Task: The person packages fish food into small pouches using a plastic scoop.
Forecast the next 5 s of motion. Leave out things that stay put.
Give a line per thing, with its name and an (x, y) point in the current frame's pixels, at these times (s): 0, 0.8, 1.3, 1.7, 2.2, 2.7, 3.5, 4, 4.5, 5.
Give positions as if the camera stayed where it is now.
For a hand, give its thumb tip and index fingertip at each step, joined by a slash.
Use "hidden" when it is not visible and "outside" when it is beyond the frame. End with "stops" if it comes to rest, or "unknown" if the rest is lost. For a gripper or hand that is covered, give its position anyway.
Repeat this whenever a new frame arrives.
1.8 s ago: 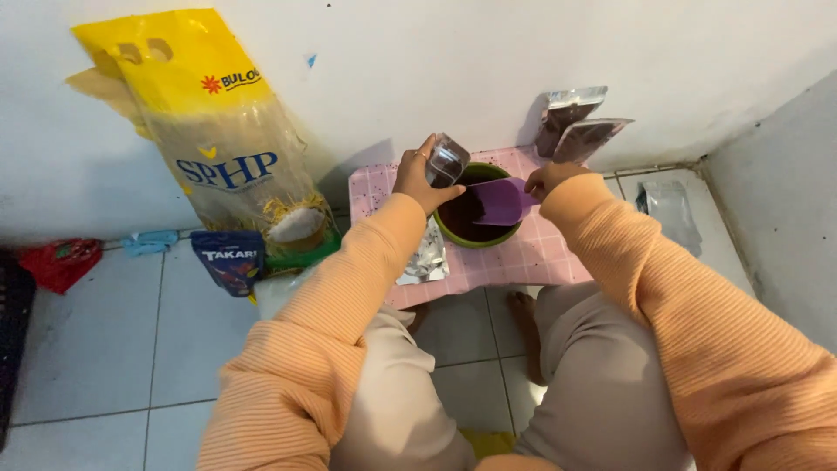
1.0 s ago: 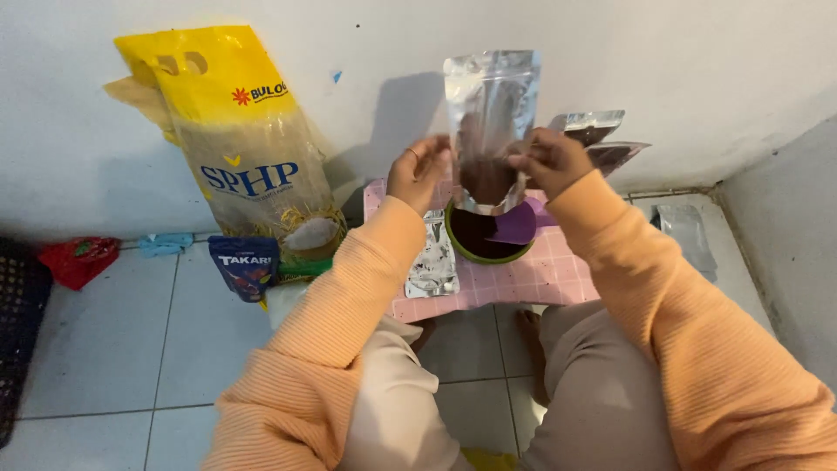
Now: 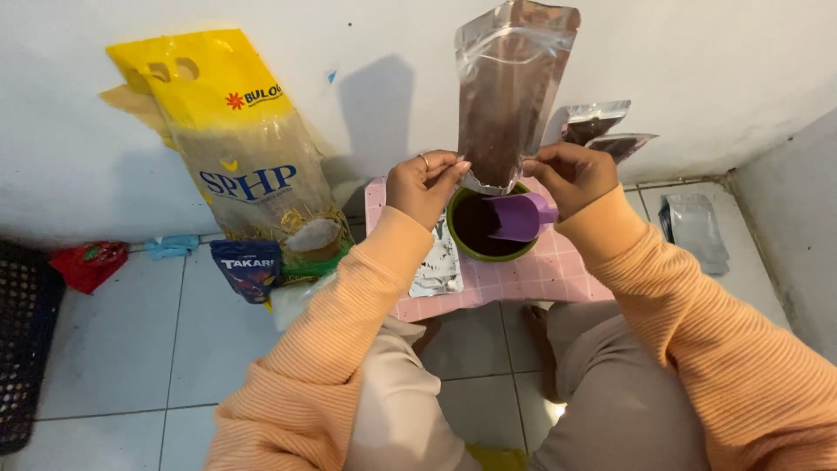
clear-front silver zip pouch: (507, 98) (513, 108) (504, 99) (520, 109) (514, 116) (511, 109) (492, 117) (444, 163) (487, 173) (468, 194)
left hand: (465, 166)/(463, 162) (470, 172)/(470, 170) (461, 158)/(459, 155) (497, 186)/(484, 174) (499, 183)/(484, 165) (478, 163)/(469, 195) (468, 162)/(465, 136) (466, 169)/(424, 124) (507, 203)/(482, 135) (485, 219)/(467, 172)
right hand: (525, 163)/(529, 167) (526, 180)/(529, 181) (527, 168)/(530, 172) (507, 197)/(531, 190) (508, 189)/(533, 193) (537, 159)/(530, 163) (531, 157)/(540, 193) (466, 237)/(464, 193) (476, 236)/(479, 225) (552, 250)/(548, 195)

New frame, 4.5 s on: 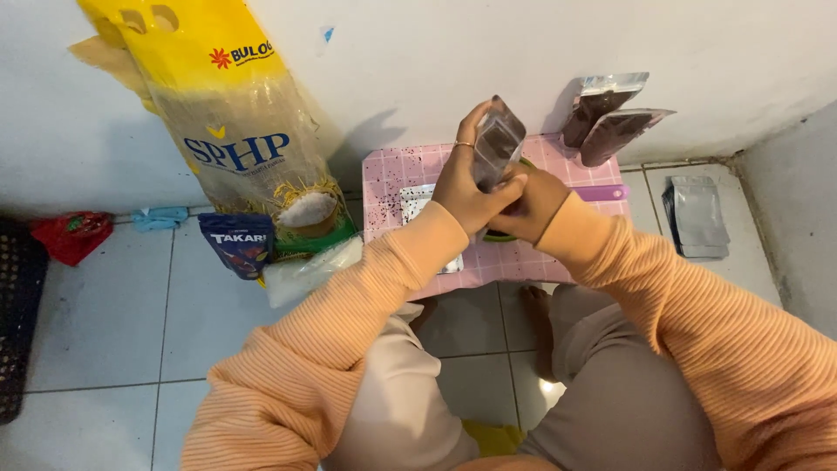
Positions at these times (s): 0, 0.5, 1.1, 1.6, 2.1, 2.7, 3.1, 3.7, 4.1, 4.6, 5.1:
purple plastic scoop: (577, 194) (524, 195) (534, 180) (510, 190) (524, 189) (520, 194) (537, 187) (581, 138) (595, 129) (589, 141) (586, 140)
clear-front silver zip pouch: (497, 147) (475, 168) (448, 170) (441, 161) (448, 170) (458, 172) (452, 171) (472, 166) (475, 164) (483, 162) (487, 166)
left hand: (519, 179)/(495, 103) (493, 196)/(474, 145) (460, 196)/(438, 150) (454, 187)/(431, 142) (457, 196)/(437, 143) (465, 200)/(445, 144) (460, 198)/(439, 145) (481, 194)/(463, 143) (483, 192)/(464, 137) (489, 191)/(473, 132) (488, 198)/(479, 140)
right hand: (482, 214)/(485, 202) (557, 230)/(556, 172) (567, 188)/(585, 178) (540, 191)/(563, 195) (560, 190)/(577, 198) (552, 194)/(566, 199) (578, 189)/(584, 202) (647, 161)/(629, 157) (661, 148)/(669, 156) (647, 147)/(664, 152) (656, 148)/(672, 140)

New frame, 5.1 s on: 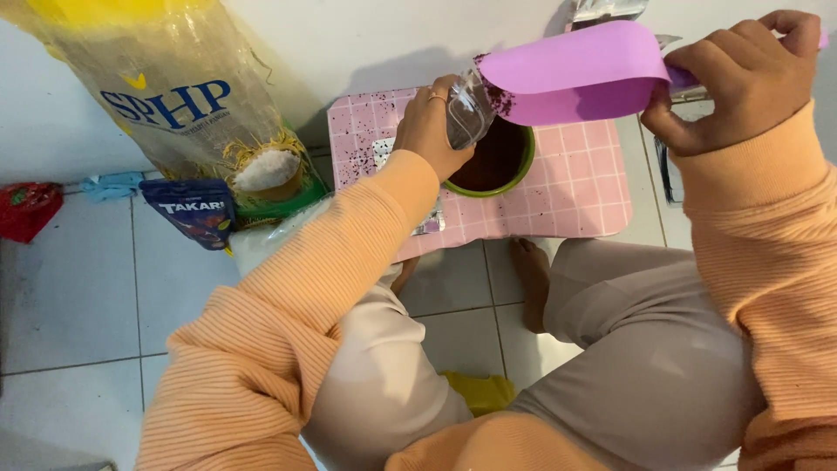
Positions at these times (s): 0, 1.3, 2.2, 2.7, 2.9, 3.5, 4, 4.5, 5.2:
purple plastic scoop: (579, 76) (499, 134) (557, 92) (581, 66) (586, 64) (582, 73) (568, 75) (564, 80) (495, 130)
clear-front silver zip pouch: (468, 111) (419, 111) (433, 111) (455, 103) (462, 101) (470, 104) (474, 113) (455, 106) (413, 110)
left hand: (470, 148)/(458, 81) (430, 144)/(401, 80) (438, 147)/(416, 78) (459, 139)/(437, 65) (465, 140)/(445, 66) (471, 142)/(460, 73) (475, 148)/(458, 80) (462, 143)/(437, 82) (428, 141)/(393, 82)
right hand: (659, 82)/(678, 71) (530, 126)/(555, 130) (616, 107)/(610, 97) (641, 88)/(655, 82) (645, 83)/(672, 76) (653, 78)/(680, 67) (639, 67)/(674, 73) (618, 83)/(629, 86) (527, 125)/(548, 128)

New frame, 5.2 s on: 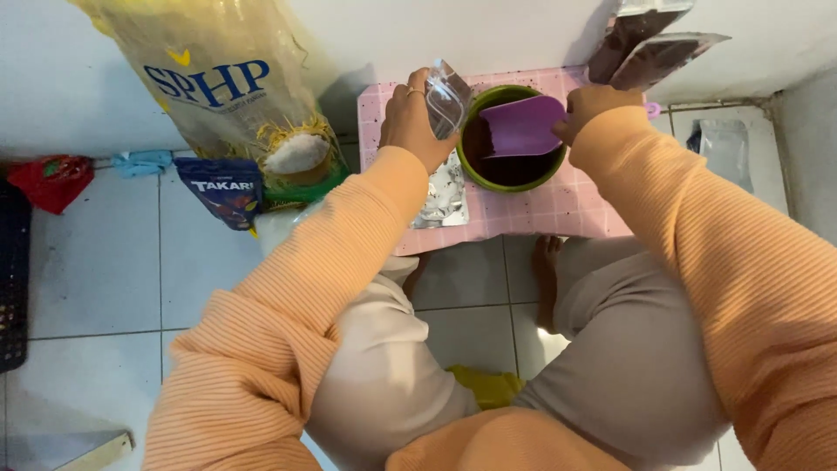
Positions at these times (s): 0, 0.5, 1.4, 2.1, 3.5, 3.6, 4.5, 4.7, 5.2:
purple plastic scoop: (526, 126) (561, 118) (625, 64) (621, 70) (570, 120) (557, 129) (570, 111) (610, 89) (641, 65)
clear-front silver zip pouch: (446, 101) (440, 104) (492, 96) (497, 96) (486, 90) (482, 90) (466, 89) (476, 89) (504, 90)
left hand: (459, 133)/(428, 71) (449, 138)/(423, 74) (496, 135)/(483, 58) (501, 137)/(489, 56) (491, 127)/(468, 56) (489, 127)/(464, 56) (472, 128)/(446, 56) (478, 130)/(455, 55) (505, 129)/(491, 55)
right hand: (559, 122)/(580, 126) (608, 122)/(621, 128) (697, 68)/(724, 73) (700, 69)/(719, 69) (613, 114)/(629, 126) (600, 119)/(623, 124) (624, 117)/(627, 108) (677, 104)/(680, 101) (710, 89)/(721, 81)

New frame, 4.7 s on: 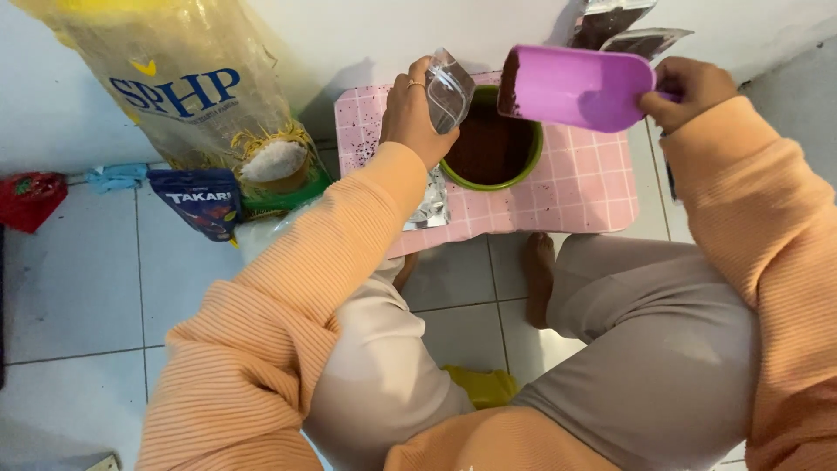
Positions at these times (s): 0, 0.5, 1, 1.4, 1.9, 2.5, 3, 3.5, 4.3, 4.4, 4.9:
purple plastic scoop: (582, 88) (608, 63) (597, 75) (605, 67) (596, 74) (596, 67) (585, 72) (581, 66) (594, 53) (588, 79) (520, 122)
clear-front silver zip pouch: (450, 92) (478, 92) (477, 94) (479, 93) (480, 98) (480, 98) (481, 100) (483, 103) (474, 97) (467, 95) (430, 94)
left hand: (455, 132)/(427, 59) (481, 131)/(463, 57) (483, 129)/(463, 59) (481, 130)/(464, 58) (482, 134)/(468, 64) (481, 135)/(469, 67) (482, 137)/(464, 65) (484, 140)/(468, 72) (478, 135)/(455, 75) (471, 134)/(447, 73) (443, 126)/(407, 63)
right hand: (647, 100)/(650, 96) (675, 85)/(684, 76) (663, 91)/(680, 79) (667, 78)/(689, 78) (665, 87)/(691, 75) (666, 81)/(696, 63) (657, 87)/(685, 65) (647, 68)/(692, 69) (660, 66)/(689, 58) (649, 79)/(664, 75) (552, 113)/(573, 124)

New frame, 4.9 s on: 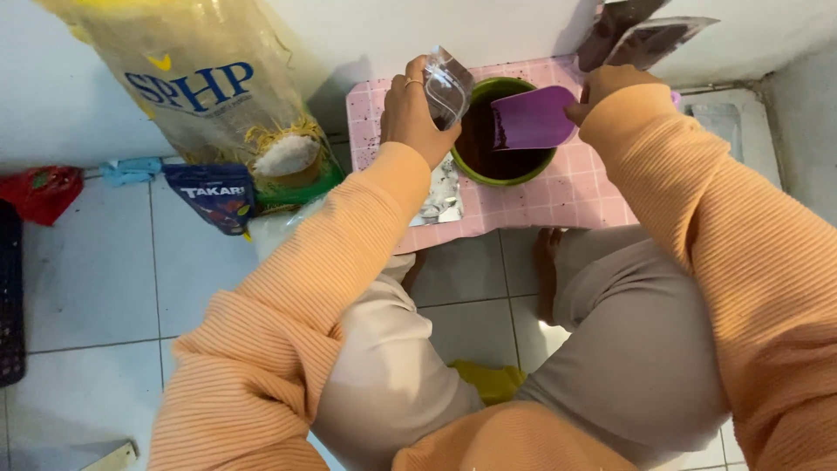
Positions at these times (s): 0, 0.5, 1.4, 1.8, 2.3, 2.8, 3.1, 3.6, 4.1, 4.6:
purple plastic scoop: (536, 118) (535, 114) (641, 45) (641, 53) (634, 57) (624, 62) (619, 65) (610, 67) (602, 70) (591, 83)
clear-front silver zip pouch: (446, 89) (415, 97) (505, 77) (508, 80) (508, 87) (510, 94) (511, 97) (514, 103) (511, 103) (494, 65)
left hand: (459, 122)/(423, 58) (428, 131)/(391, 68) (509, 118)/(487, 45) (510, 120)/(491, 48) (510, 126)/(494, 58) (510, 131)/(495, 65) (508, 136)/(492, 67) (509, 140)/(492, 72) (509, 139)/(489, 70) (512, 91)/(481, 28)
right hand: (570, 108)/(592, 119) (575, 105)/(593, 110) (699, 66)/(717, 58) (705, 66)/(733, 56) (708, 67)/(732, 54) (697, 69)/(728, 55) (696, 66)/(723, 52) (695, 64)/(724, 64) (679, 71)/(708, 62) (635, 87)/(661, 75)

